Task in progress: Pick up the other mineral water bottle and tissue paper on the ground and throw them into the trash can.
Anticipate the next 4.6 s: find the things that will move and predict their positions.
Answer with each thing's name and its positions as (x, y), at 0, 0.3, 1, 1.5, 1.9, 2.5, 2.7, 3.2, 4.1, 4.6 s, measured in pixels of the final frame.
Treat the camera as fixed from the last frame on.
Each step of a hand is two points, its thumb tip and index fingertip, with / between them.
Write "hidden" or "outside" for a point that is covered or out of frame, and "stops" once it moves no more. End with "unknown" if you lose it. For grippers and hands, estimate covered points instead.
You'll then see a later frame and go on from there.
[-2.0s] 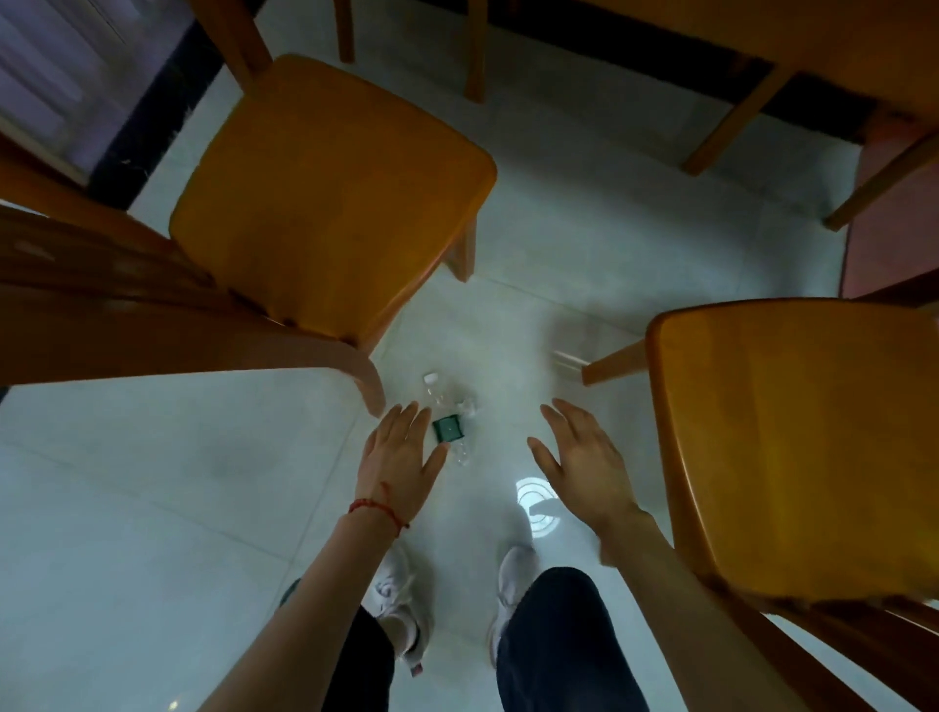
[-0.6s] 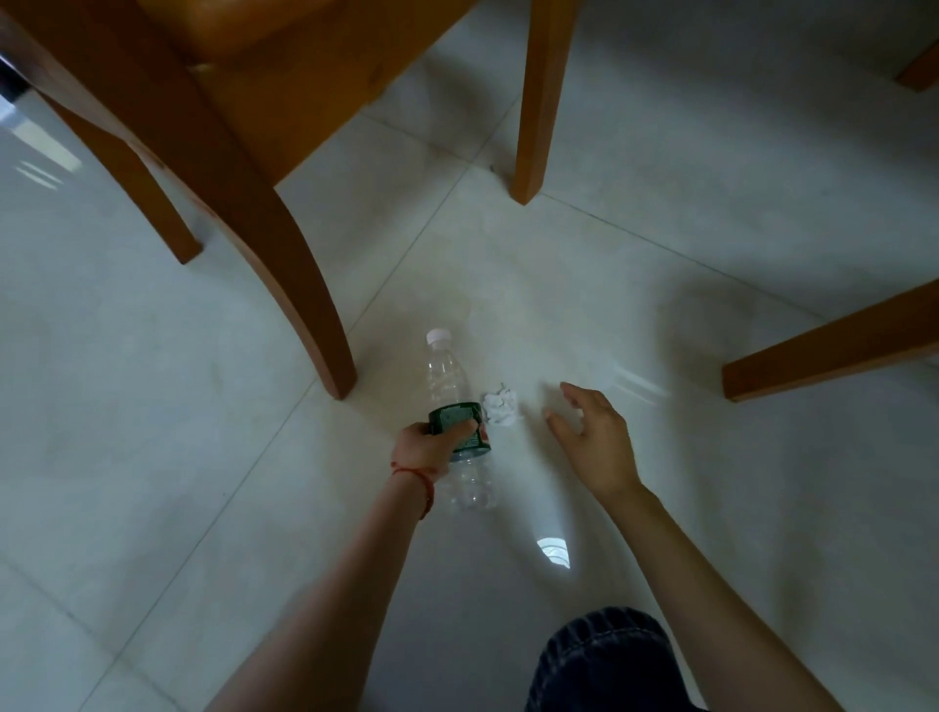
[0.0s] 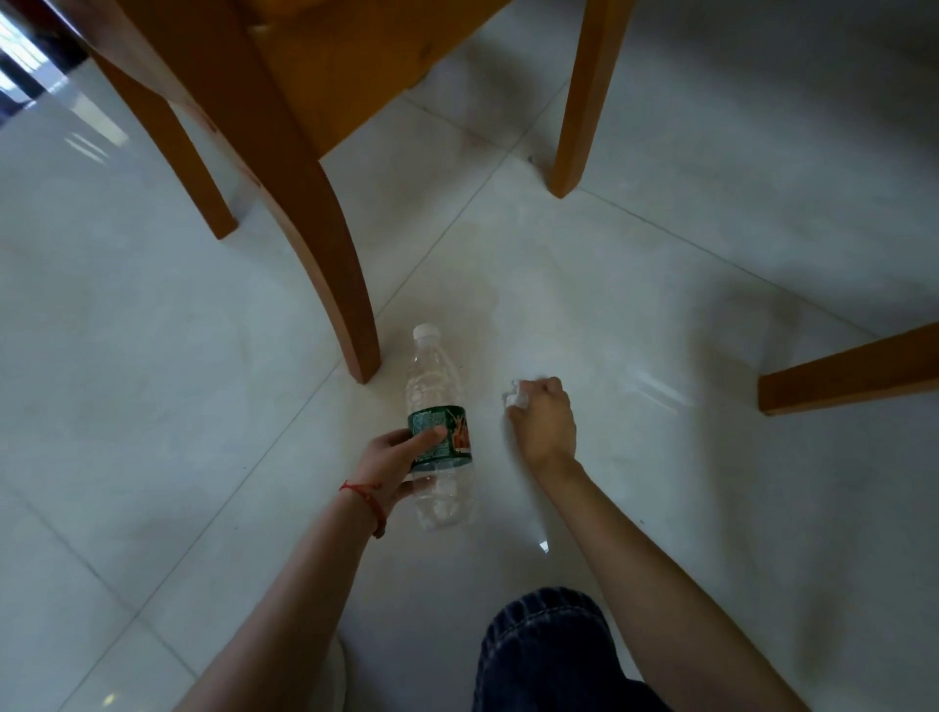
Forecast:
clear plastic water bottle with green label: (437, 430) (454, 423) (489, 440) hidden hidden hidden hidden hidden hidden hidden
crumpled white tissue: (518, 393) (532, 411) (739, 474) hidden hidden hidden hidden hidden hidden hidden
left hand: (444, 431)/(439, 436) (461, 426)/(456, 429) (507, 443)/(485, 445) unknown
right hand: (515, 397)/(505, 403) (525, 411)/(529, 403) (700, 465)/(700, 445) unknown

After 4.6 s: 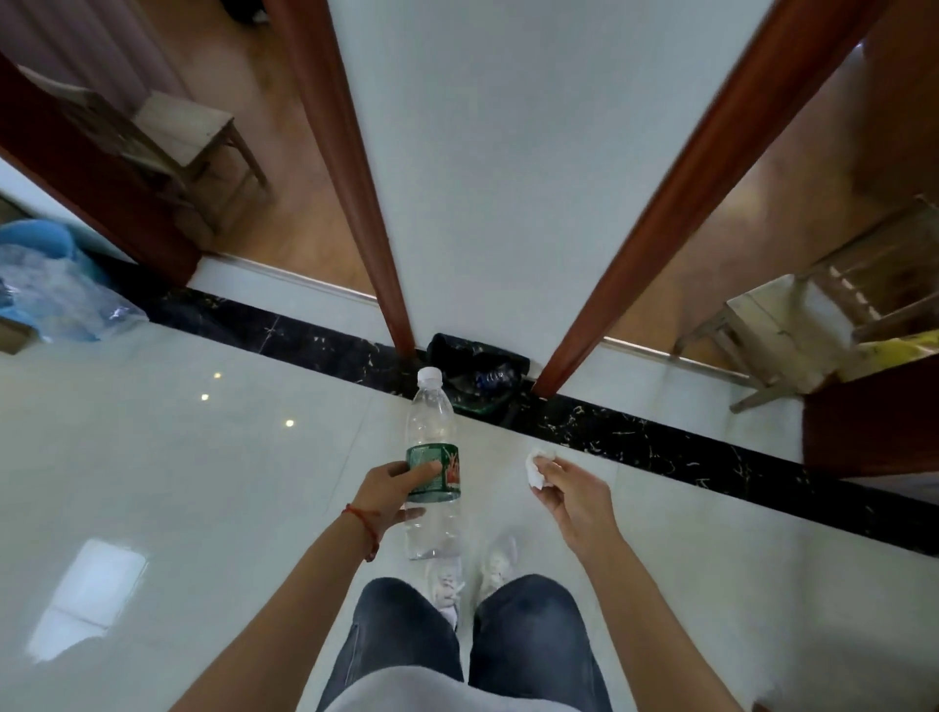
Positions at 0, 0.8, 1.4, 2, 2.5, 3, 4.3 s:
clear plastic water bottle with green label: (433, 467) (456, 388) (468, 361) (467, 344) (467, 344) (467, 344) hidden
crumpled white tissue: (536, 470) (520, 379) (524, 381) (492, 366) (470, 366) (470, 366) hidden
left hand: (436, 465)/(433, 470) (459, 366)/(456, 387) (464, 338)/(461, 363) (442, 359)/(428, 355) (428, 365)/(416, 366) (429, 347)/(416, 341) (608, 365)/(599, 338)
right hand: (533, 460)/(534, 457) (515, 368)/(515, 365) (518, 370)/(518, 368) (487, 360)/(485, 363) (488, 352)/(498, 351) (490, 355)/(506, 342) (694, 441)/(700, 454)

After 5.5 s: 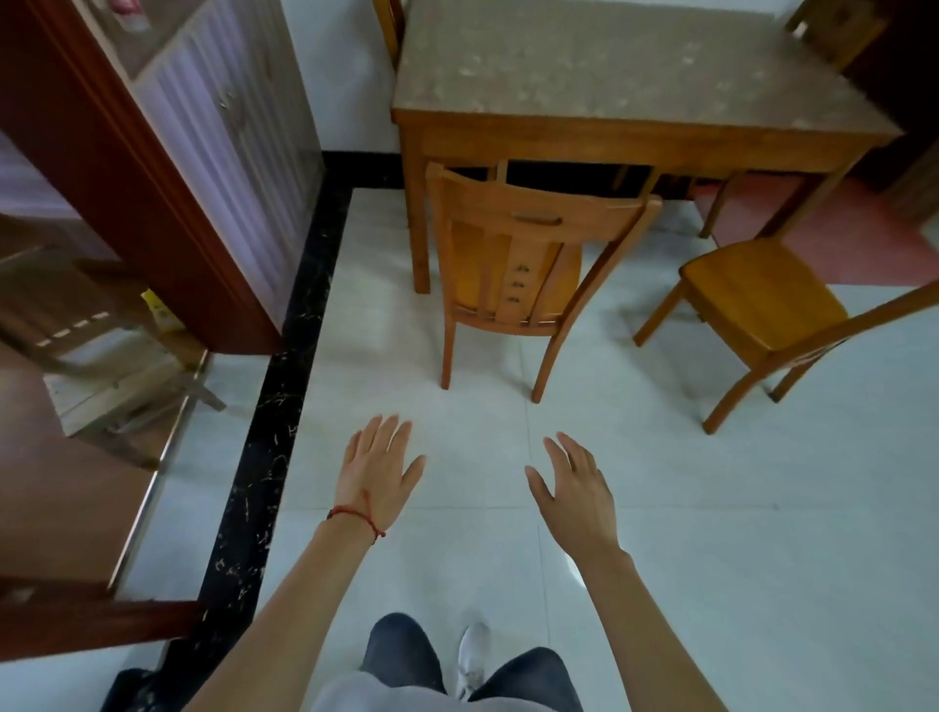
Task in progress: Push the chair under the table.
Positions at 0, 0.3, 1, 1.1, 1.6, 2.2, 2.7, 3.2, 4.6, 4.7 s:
wooden dining chair: (514, 272) (514, 272) (514, 272) (514, 272) (513, 292) (516, 288) (521, 265) (521, 232) (529, 187) (529, 185)
left hand: (421, 448)/(406, 412) (463, 368)/(439, 344) (488, 217)/(474, 208) (489, 202)/(476, 202) (495, 181)/(493, 202) (507, 180)/(501, 202) (525, 162)/(520, 178) (521, 124)/(520, 134) (523, 85)/(523, 94) (522, 85)/(521, 93)
right hand: (530, 467)/(547, 439) (553, 393)/(570, 374) (566, 220)/(574, 223) (577, 205)/(578, 216) (589, 191)/(581, 209) (602, 186)/(597, 190) (612, 167)/(607, 173) (601, 130)/(595, 140) (592, 85)/(586, 100) (590, 87)/(585, 100)

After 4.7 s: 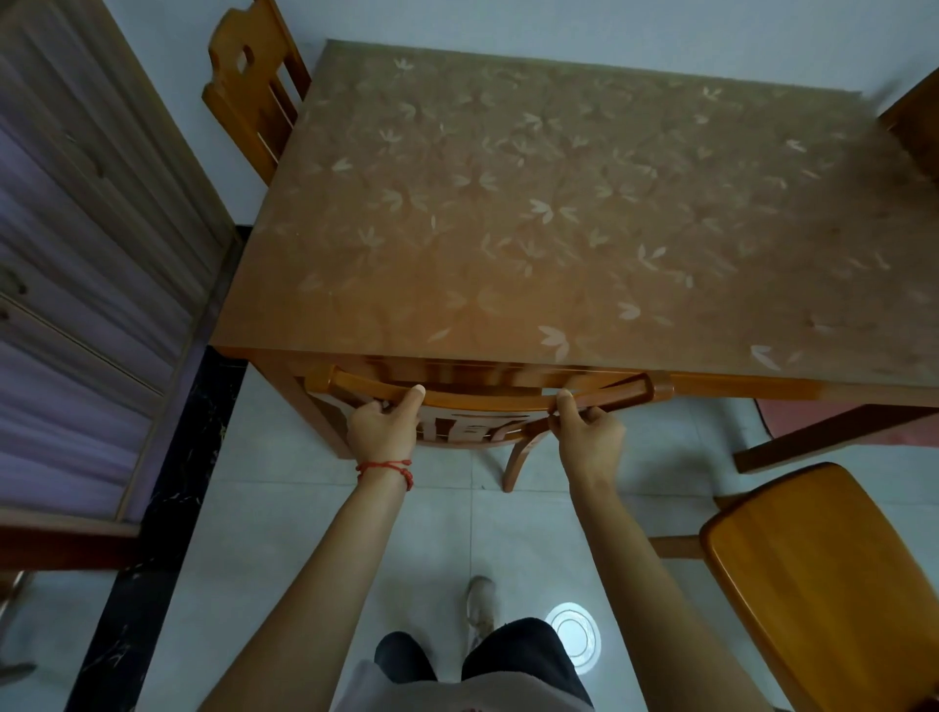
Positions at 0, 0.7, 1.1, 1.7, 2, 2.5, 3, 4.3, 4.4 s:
wooden dining chair: (472, 414) (466, 415) (470, 415) (466, 426) (464, 368) stops
left hand: (419, 385)/(415, 408) (413, 383)/(410, 404) (418, 384)/(417, 406) (411, 415)/(383, 403) (427, 491)/(392, 446) (538, 592)/(522, 512) outside outside outside
right hand: (560, 392)/(549, 415) (554, 391)/(542, 420) (560, 390)/(551, 421) (555, 426)/(565, 419) (551, 505)/(584, 475) (660, 652)/(715, 611) outside outside unknown

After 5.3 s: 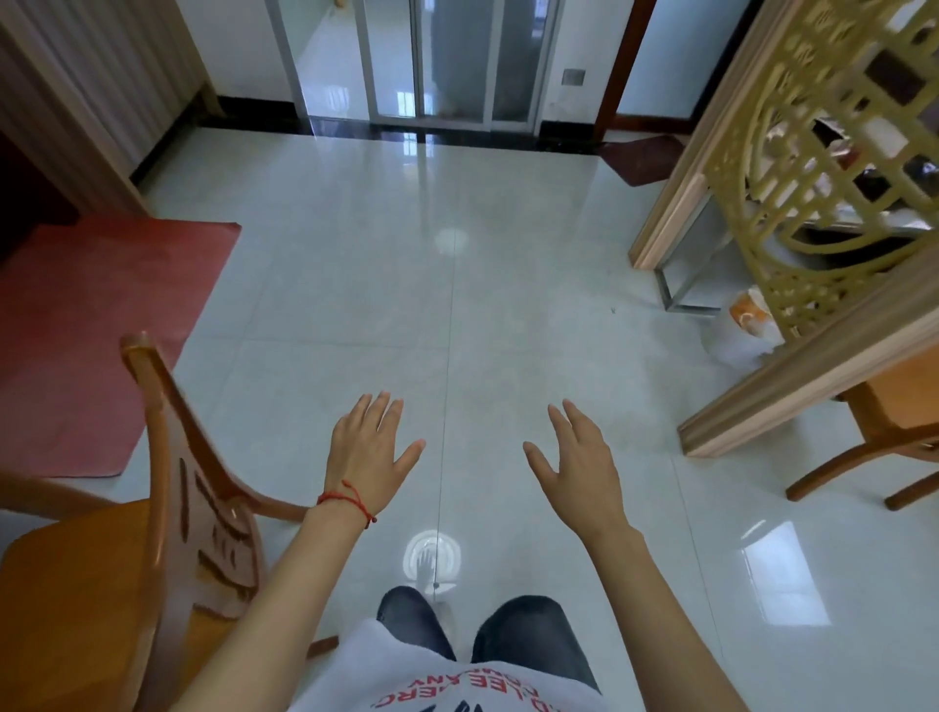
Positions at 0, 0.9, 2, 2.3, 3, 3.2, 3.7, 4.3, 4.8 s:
wooden dining chair: (154, 580) (154, 580) (154, 580) (186, 582) (194, 587) (178, 597) (124, 624) (35, 661) outside
left hand: (420, 438)/(392, 405) (371, 352)/(319, 352) (222, 504)/(208, 561) (157, 540)/(173, 539) (103, 576)/(131, 594) (61, 609)/(93, 622) outside/(9, 657) outside outside
right hand: (529, 441)/(552, 402) (431, 288)/(413, 261) (221, 420)/(197, 415) (150, 397)/(175, 415) (123, 437)/(152, 440) (91, 455)/(121, 461) (3, 487)/(32, 489) outside outside

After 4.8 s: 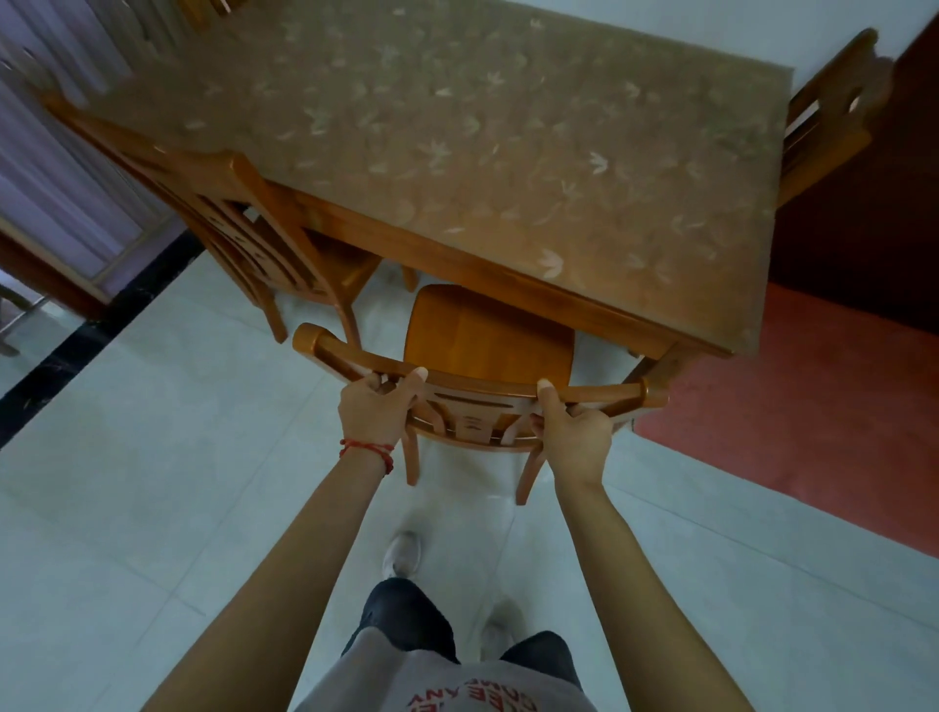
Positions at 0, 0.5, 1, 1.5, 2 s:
wooden dining chair: (481, 388) (459, 351) (477, 318) stops
left hand: (420, 366)/(414, 381) (390, 288)/(385, 302) (418, 234)/(410, 248) (421, 221)/(410, 246) (418, 230)/(409, 249)
right hand: (547, 381)/(538, 413) (489, 314)/(474, 335) (505, 264)/(493, 283) (509, 264)/(498, 284) (506, 257)/(498, 286)

